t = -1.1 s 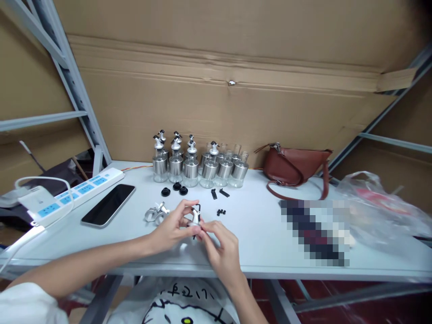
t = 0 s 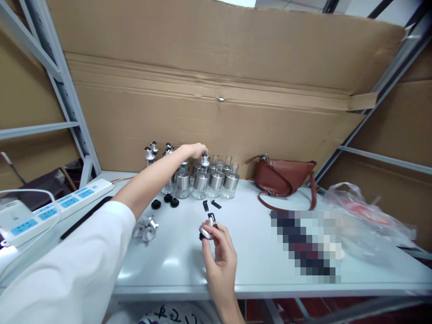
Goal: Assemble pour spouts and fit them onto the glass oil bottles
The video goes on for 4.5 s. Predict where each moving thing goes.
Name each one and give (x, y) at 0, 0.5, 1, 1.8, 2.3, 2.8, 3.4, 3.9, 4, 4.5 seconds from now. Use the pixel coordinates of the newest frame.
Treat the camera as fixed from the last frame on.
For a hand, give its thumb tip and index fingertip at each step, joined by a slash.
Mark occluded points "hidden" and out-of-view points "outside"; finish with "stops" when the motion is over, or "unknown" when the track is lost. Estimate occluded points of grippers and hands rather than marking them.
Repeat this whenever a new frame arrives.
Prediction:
silver pour spout with black lever: (207, 228) (214, 231) (213, 231) (222, 230) (217, 219) (202, 214) (204, 219) (204, 220) (204, 220) (218, 164)
glass oil bottle with steel sleeve: (198, 167) (196, 111) (205, 177) (192, 250) (190, 250) (188, 252) (189, 257) (189, 260) (188, 259) (199, 199)
left hand: (199, 162)/(206, 159) (203, 75)/(207, 74) (218, 156)/(214, 154) (207, 218)/(207, 216) (203, 241)/(201, 202) (202, 245)/(205, 211) (200, 246)/(201, 227) (199, 244)/(201, 230) (198, 242)/(201, 237) (179, 180)/(183, 171)
right hand: (205, 239)/(201, 230) (211, 238)/(209, 230) (209, 239)/(207, 231) (223, 244)/(221, 229) (213, 242)/(219, 215) (203, 235)/(198, 212) (207, 237)/(196, 224) (210, 239)/(192, 231) (210, 240)/(192, 232) (219, 178)/(211, 172)

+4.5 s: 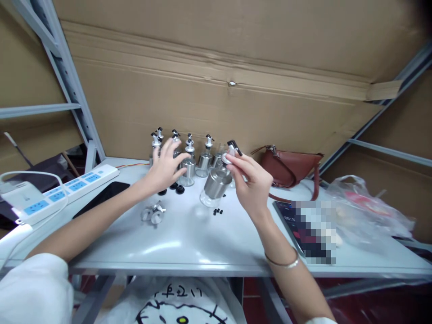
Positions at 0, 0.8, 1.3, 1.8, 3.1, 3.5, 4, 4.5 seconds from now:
silver pour spout with black lever: (231, 151) (212, 148) stops
glass oil bottle with steel sleeve: (215, 184) (204, 171) stops
silver spout body: (158, 210) (158, 210) (158, 210) (158, 210) (182, 204) (197, 204) (194, 208) (199, 209)
left hand: (187, 167)/(190, 158) (170, 161)/(142, 137) (168, 165)/(159, 150) (168, 165)/(155, 145) (186, 189)/(192, 184) (197, 205)/(203, 201) (193, 214)/(192, 207) (197, 223)/(201, 206)
right hand: (230, 166)/(223, 159) (198, 172)/(200, 152) (196, 177)/(189, 163) (193, 184)/(192, 163) (184, 203)/(181, 203) (199, 206)/(198, 205) (201, 214)/(199, 196) (203, 208)/(198, 203)

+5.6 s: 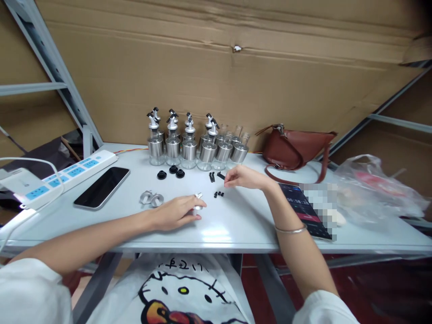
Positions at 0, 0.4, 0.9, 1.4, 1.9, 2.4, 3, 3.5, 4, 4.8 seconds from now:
silver spout body: (198, 202) (198, 205) (199, 206) (198, 205) (199, 205) (198, 207) (199, 205) (200, 206) (200, 201) (201, 180)
small black spout cap: (222, 193) (222, 193) (220, 192) (218, 191) (205, 197) (204, 199) (205, 197) (207, 199) (208, 198) hidden
left hand: (199, 216)/(204, 209) (200, 219)/(205, 212) (201, 220)/(205, 213) (201, 219)/(205, 212) (201, 221)/(205, 213) (201, 223)/(205, 216) (201, 220)/(206, 214) (199, 223)/(206, 216) (197, 212)/(206, 208) (159, 169)/(161, 170)
right hand: (223, 187)/(226, 188) (223, 194)/(225, 191) (226, 196)/(225, 191) (219, 195)/(218, 192) (206, 203)/(208, 196) (204, 203)/(208, 201) (205, 192)/(203, 200) (208, 202)/(196, 202) (209, 201)/(203, 197) (206, 180)/(204, 177)

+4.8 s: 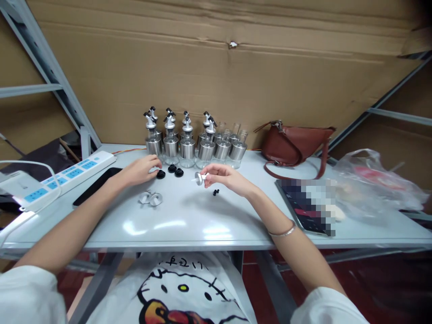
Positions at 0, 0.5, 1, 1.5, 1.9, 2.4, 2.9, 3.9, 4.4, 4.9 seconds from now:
silver spout body: (200, 179) (200, 176) (197, 181) (196, 182) (194, 183) (192, 188) (187, 201) (191, 199) (190, 203) (190, 205)
black ribbed stopper: (161, 174) (166, 170) (186, 181) (187, 182) (187, 184) (187, 189) (185, 195) (194, 190) (188, 193) (189, 196)
left hand: (157, 169)/(159, 171) (162, 174)/(160, 173) (182, 184)/(178, 184) (183, 185)/(179, 186) (184, 187)/(179, 181) (185, 188)/(194, 181) (184, 189)/(186, 209) (190, 199)/(192, 184) (189, 208)/(191, 190) (190, 209)/(190, 198)
right hand: (204, 179)/(202, 176) (203, 178)/(204, 175) (200, 185)/(205, 181) (198, 186)/(203, 186) (196, 184)/(200, 186) (191, 190)/(192, 187) (187, 204)/(181, 190) (189, 204)/(193, 188) (192, 207)/(189, 192) (189, 207)/(196, 202)

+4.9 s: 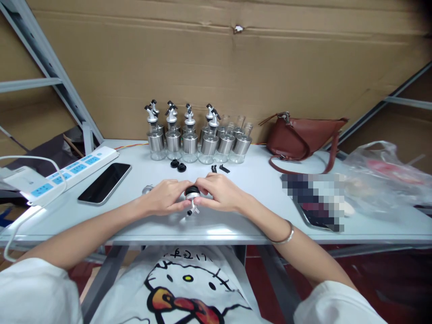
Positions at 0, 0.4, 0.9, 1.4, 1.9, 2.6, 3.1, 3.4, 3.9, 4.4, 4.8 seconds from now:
silver spout body: (193, 200) (193, 202) (194, 203) (195, 203) (193, 199) (193, 199) (193, 199) (189, 183) (192, 177) stops
left hand: (193, 203)/(193, 193) (192, 206)/(192, 196) (193, 206)/(193, 193) (192, 206)/(192, 195) (191, 200)/(190, 195) (191, 201)/(189, 196) (189, 197)/(193, 188) (189, 193)/(195, 175) (188, 186)/(192, 183) (189, 186)/(193, 177) (187, 187)/(194, 180)
right hand: (192, 201)/(199, 196) (192, 202)/(199, 199) (194, 205)/(196, 195) (194, 204)/(195, 196) (195, 201)/(196, 195) (195, 201)/(197, 196) (193, 201)/(193, 192) (196, 190)/(193, 185) (197, 186)/(196, 177) (203, 171)/(199, 171) (230, 167)/(228, 170)

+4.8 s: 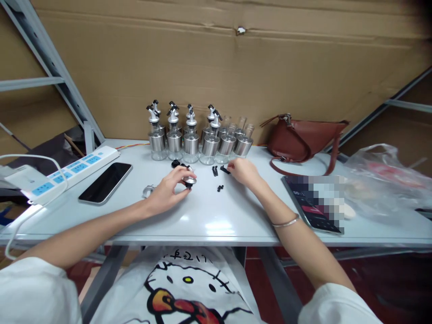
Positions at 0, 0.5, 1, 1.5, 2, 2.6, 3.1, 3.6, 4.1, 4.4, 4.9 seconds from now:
silver spout body: (190, 177) (193, 182) (194, 181) (194, 182) (194, 182) (196, 184) (194, 182) (192, 180) (194, 183) (192, 180) (192, 184)
black ribbed stopper: (189, 185) (192, 190) (193, 191) (194, 192) (193, 191) (192, 193) (192, 192) (192, 191) (193, 194) (192, 192) (192, 196)
black spout lever: (225, 169) (221, 172) (199, 169) (197, 171) (196, 171) (198, 176) (195, 174) (194, 172) (193, 175) (191, 171) (190, 175)
left hand: (188, 187)/(196, 180) (192, 192)/(197, 179) (192, 194)/(197, 188) (193, 195)/(197, 189) (192, 193)/(195, 187) (193, 196)/(196, 190) (193, 197)/(194, 188) (193, 196)/(193, 187) (194, 198)/(195, 190) (193, 195)/(196, 187) (193, 199)/(197, 189)
right hand: (231, 168)/(228, 171) (227, 172)/(226, 174) (205, 172)/(207, 176) (202, 175)/(208, 180) (200, 177)/(205, 182) (191, 196)/(202, 187) (192, 193)/(202, 188) (193, 189)/(201, 191) (190, 194)/(199, 188) (193, 187)/(199, 192) (192, 194)/(198, 188)

